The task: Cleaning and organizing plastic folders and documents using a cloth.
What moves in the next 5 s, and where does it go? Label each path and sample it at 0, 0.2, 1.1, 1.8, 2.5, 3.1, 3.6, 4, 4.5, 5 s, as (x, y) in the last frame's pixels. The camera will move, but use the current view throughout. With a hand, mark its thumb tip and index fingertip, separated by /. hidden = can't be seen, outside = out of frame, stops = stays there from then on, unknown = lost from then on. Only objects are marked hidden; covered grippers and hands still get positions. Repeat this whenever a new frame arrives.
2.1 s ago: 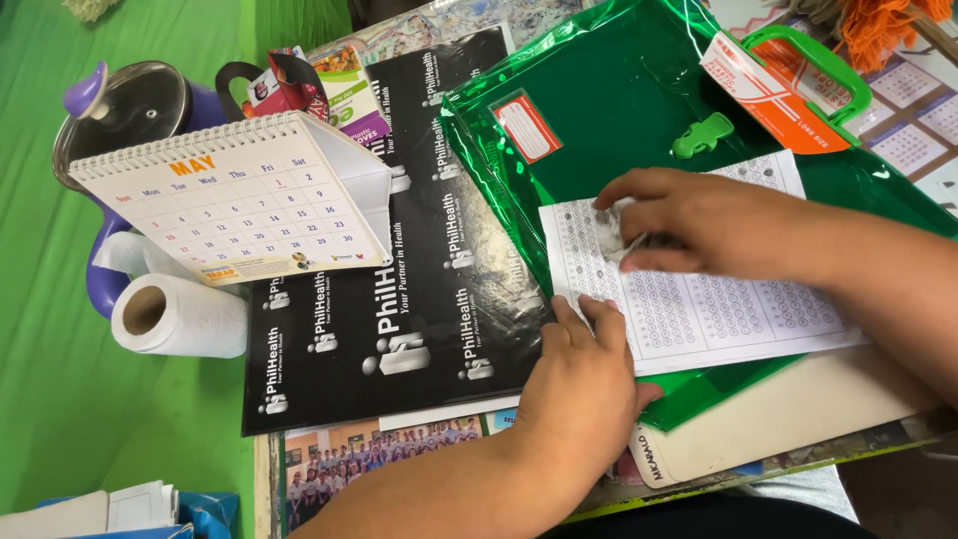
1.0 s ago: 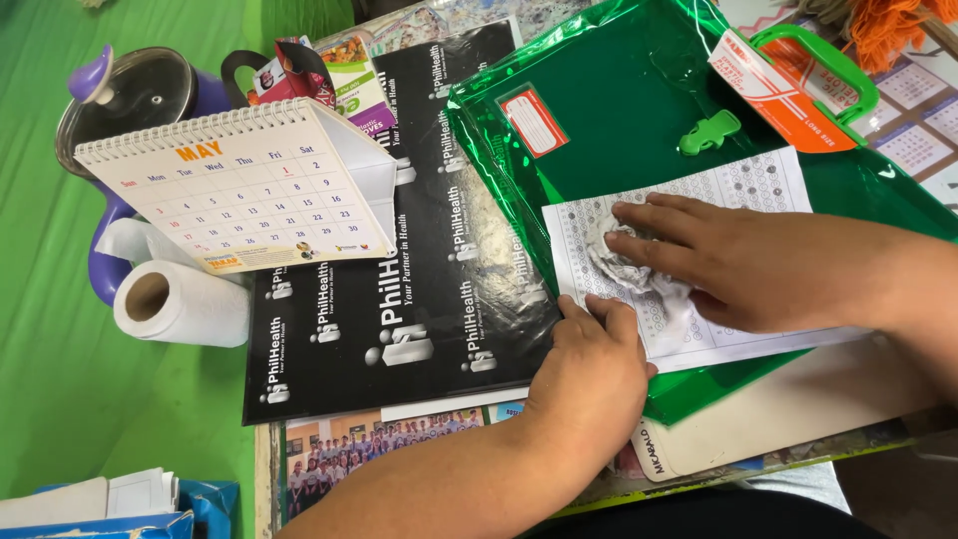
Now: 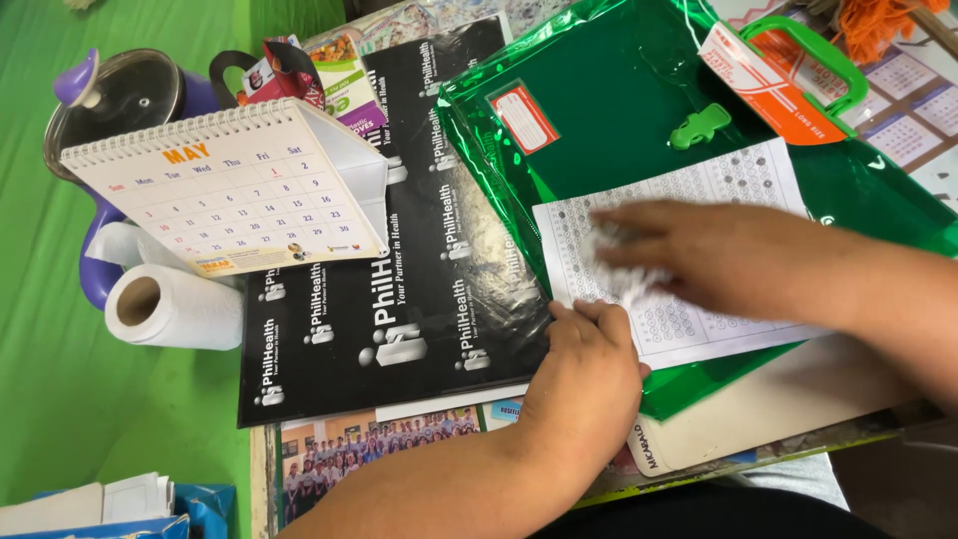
white bubble answer sheet: (681, 258) (678, 260) (618, 269) (624, 265) stops
crumpled white cloth: (632, 273) (659, 278) hidden (601, 301) (639, 204) (690, 353) (684, 353) (623, 264) (573, 289) (561, 279)
left hand: (637, 361)/(591, 310) (643, 366)/(590, 315) (654, 373)/(625, 324) (659, 370)/(632, 325) (657, 369)/(633, 328) (632, 379)/(644, 332) (632, 373)/(643, 333) (631, 372)/(637, 326) (641, 370)/(638, 329) (659, 348)/(628, 322)
right hand: (671, 288)/(594, 257) (691, 286)/(638, 243) (663, 228)/(592, 215) (626, 320)/(583, 289) (654, 217)/(648, 193) (684, 352)/(686, 329) (682, 350)/(667, 330) (637, 279)/(605, 252) (602, 310)/(548, 278) (580, 311)/(536, 272)

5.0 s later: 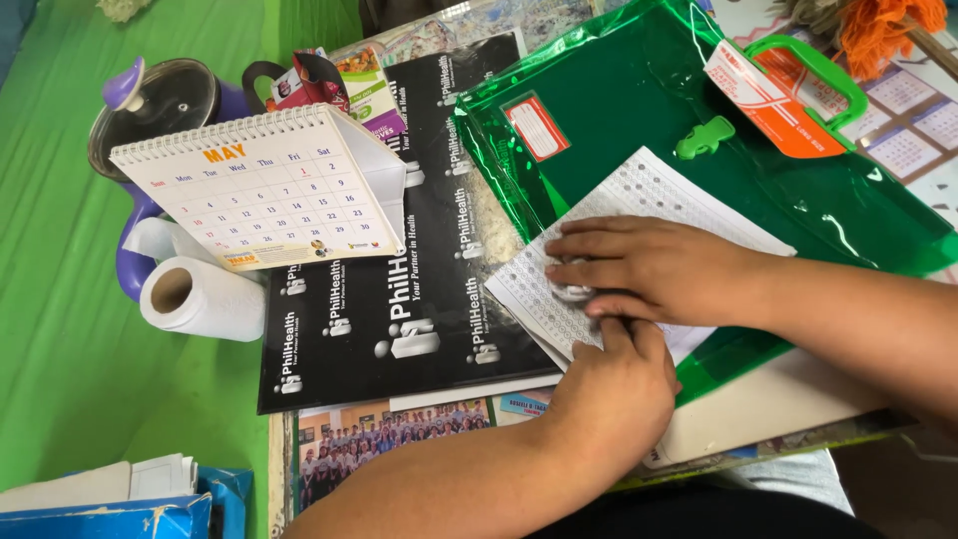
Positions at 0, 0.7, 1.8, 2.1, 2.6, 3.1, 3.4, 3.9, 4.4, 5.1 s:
white bubble answer sheet: (639, 269) (620, 281) (616, 279) (618, 285) (620, 282) (618, 284) (618, 282) (618, 279) (623, 281) (656, 277)
crumpled white cloth: (573, 284) (542, 303) (536, 279) (536, 253) (538, 271) (539, 290) (540, 287) (541, 307) (549, 269) (654, 271)
left hand: (666, 357)/(636, 330) (652, 380)/(645, 339) (679, 374)/(632, 322) (678, 374)/(633, 317) (678, 371)/(648, 335) (681, 376)/(639, 330) (675, 374)/(644, 337) (678, 373)/(643, 343) (680, 373)/(636, 324) (632, 365)/(652, 322)
right hand: (591, 316)/(549, 276) (561, 316)/(519, 300) (558, 294)/(513, 271) (562, 267)/(522, 235) (565, 287)/(520, 261) (562, 300)/(513, 274) (561, 302)/(515, 275) (570, 314)/(518, 308) (592, 275)/(530, 265) (674, 294)/(626, 252)

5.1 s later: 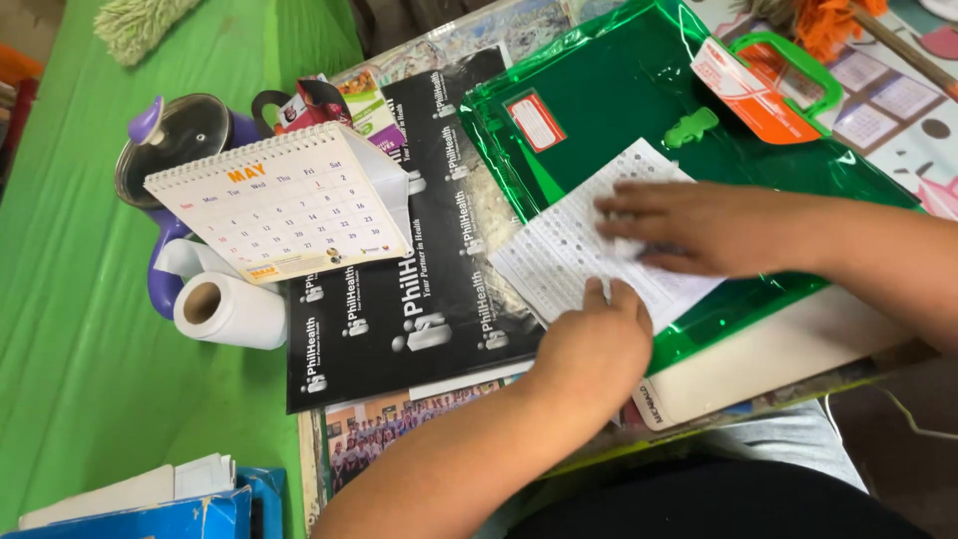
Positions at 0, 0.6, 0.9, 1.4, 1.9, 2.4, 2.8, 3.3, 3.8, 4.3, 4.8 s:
white bubble answer sheet: (621, 247) (645, 264) (503, 347) hidden outside outside hidden hidden hidden hidden hidden
crumpled white cloth: (626, 246) (653, 289) (574, 319) outside outside (429, 395) (753, 90) (676, 200) (711, 202) (720, 197) (642, 208)
green plastic envelope with handle: (681, 165) (681, 165) (681, 165) (681, 165) (681, 165) (681, 165) (681, 165) (632, 236) (650, 238) (666, 242) (659, 279)
left hand: (614, 335)/(630, 295) (579, 330)/(598, 287) (509, 381)/(508, 323) outside outside (431, 483)/(399, 432) (674, 194)/(673, 146) (708, 314)/(681, 236) (776, 409)/(794, 354) (693, 369)/(660, 282) (702, 332)/(672, 282)
right hand: (645, 265)/(599, 231) (682, 358)/(633, 290) (613, 339)/(555, 303) outside outside (423, 409)/(346, 407) (734, 95)/(706, 48) (695, 216)/(644, 192) (757, 194)/(672, 182) (745, 201)/(672, 178) (655, 223)/(591, 205)

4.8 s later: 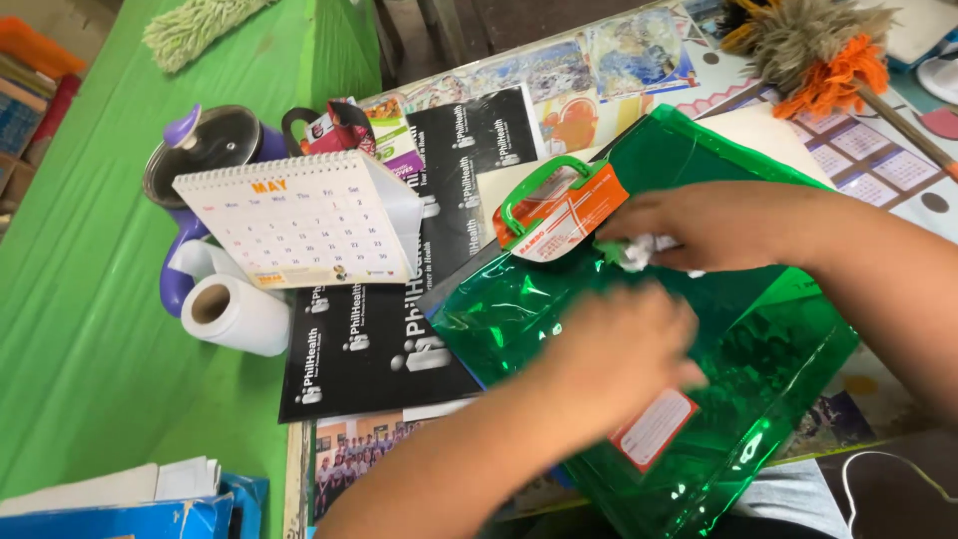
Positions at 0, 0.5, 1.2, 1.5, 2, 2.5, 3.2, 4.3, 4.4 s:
crumpled white cloth: (644, 252) (609, 316) (610, 281) (659, 217) (636, 272) (497, 339) (496, 307) (560, 239) (538, 266)
green plastic envelope with handle: (659, 322) (633, 321) (627, 312) (616, 313) (629, 312) (624, 292) (635, 293) (627, 320) (632, 316)
left hand: (696, 377)/(669, 326) (550, 289)/(535, 247) (596, 286)/(594, 223) (591, 274)/(592, 222) (551, 293)/(540, 292) (664, 479)/(651, 437) (698, 447)/(683, 386) (647, 363)/(604, 286) (662, 383)/(613, 288)
right hand: (655, 267)/(595, 245) (647, 357)/(592, 307) (627, 301)/(618, 283) (686, 237)/(681, 227) (655, 296)/(637, 259) (532, 350)/(497, 328) (511, 319)/(504, 301) (600, 247)/(541, 225) (570, 285)/(526, 271)

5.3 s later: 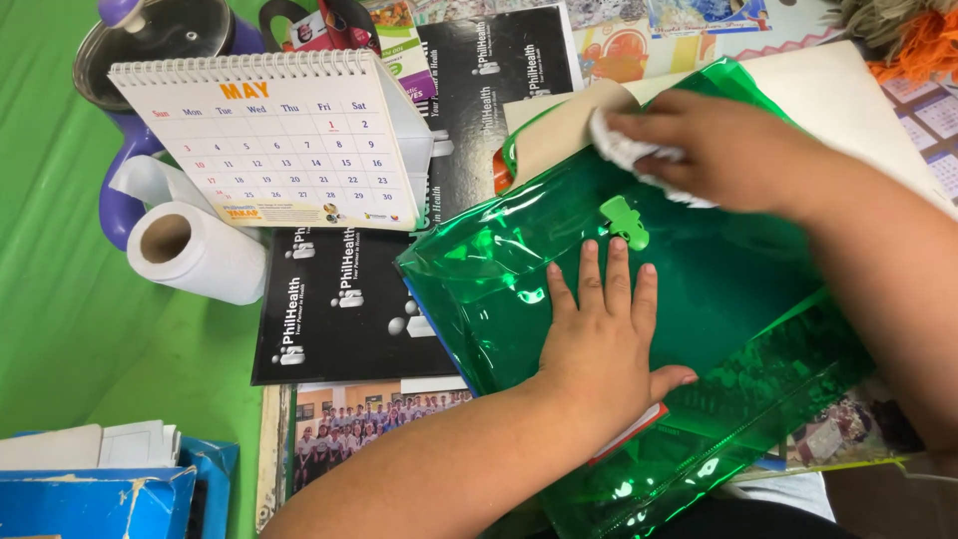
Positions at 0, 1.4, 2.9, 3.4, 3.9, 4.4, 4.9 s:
crumpled white cloth: (636, 153) (474, 268) (738, 134) (747, 137) (754, 149) (744, 189) (732, 207)
left hand: (693, 373)/(648, 267) (720, 381)/(661, 261) (681, 282)/(665, 217) (681, 284)/(671, 215) (686, 283)/(672, 216) (686, 294)/(673, 216) (687, 291)/(673, 209)
right hand: (645, 172)/(607, 124) (491, 277)/(481, 260) (739, 141)/(744, 127) (744, 138)/(768, 140) (755, 156)/(774, 151) (746, 196)/(770, 189) (726, 212)/(751, 200)

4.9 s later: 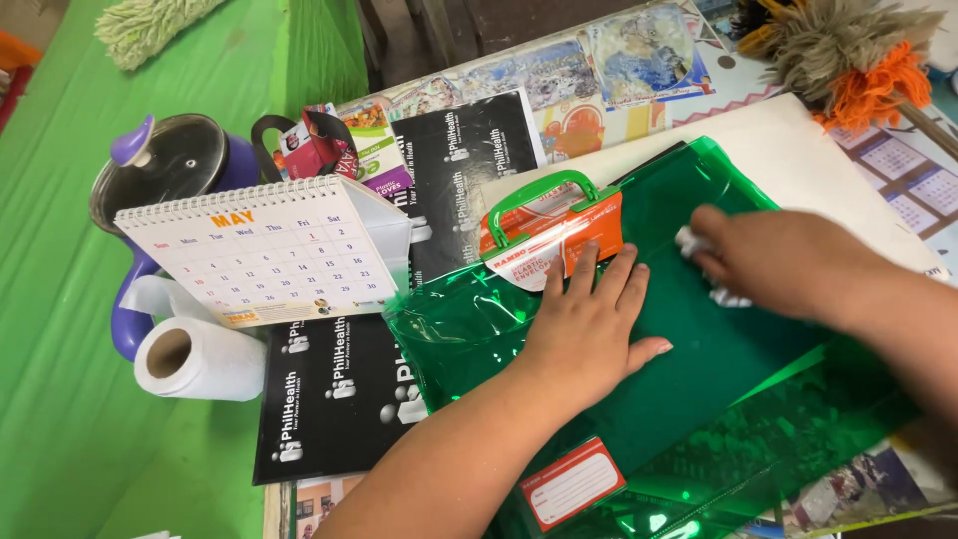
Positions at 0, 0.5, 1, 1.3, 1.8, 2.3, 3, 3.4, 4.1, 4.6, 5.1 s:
crumpled white cloth: (700, 255) (709, 250) (690, 268) (662, 356) (693, 191) (687, 226) (629, 259) (632, 270) (665, 217) (679, 260) (680, 274)
green plastic envelope with handle: (647, 352) (648, 351) (644, 351) (642, 350) (685, 277) (681, 274) (677, 271) (679, 273) (620, 310) (607, 292) (606, 286)
left hand: (667, 344)/(641, 265) (650, 328)/(644, 269) (642, 325)/(641, 267) (641, 332)/(641, 270) (657, 385)/(640, 297) (650, 384)/(624, 289) (638, 378)/(618, 294) (649, 377)/(623, 286) (680, 453)/(681, 355) (682, 406)/(664, 318) (681, 396)/(659, 308)
right hand: (695, 260)/(719, 246) (706, 256)/(731, 244) (691, 279)/(714, 266) (665, 377)/(680, 359) (695, 202)/(718, 193) (684, 234)/(711, 222) (638, 271)/(616, 242) (643, 286)/(609, 253) (683, 234)/(653, 198) (702, 278)/(687, 254) (683, 286)/(680, 263)

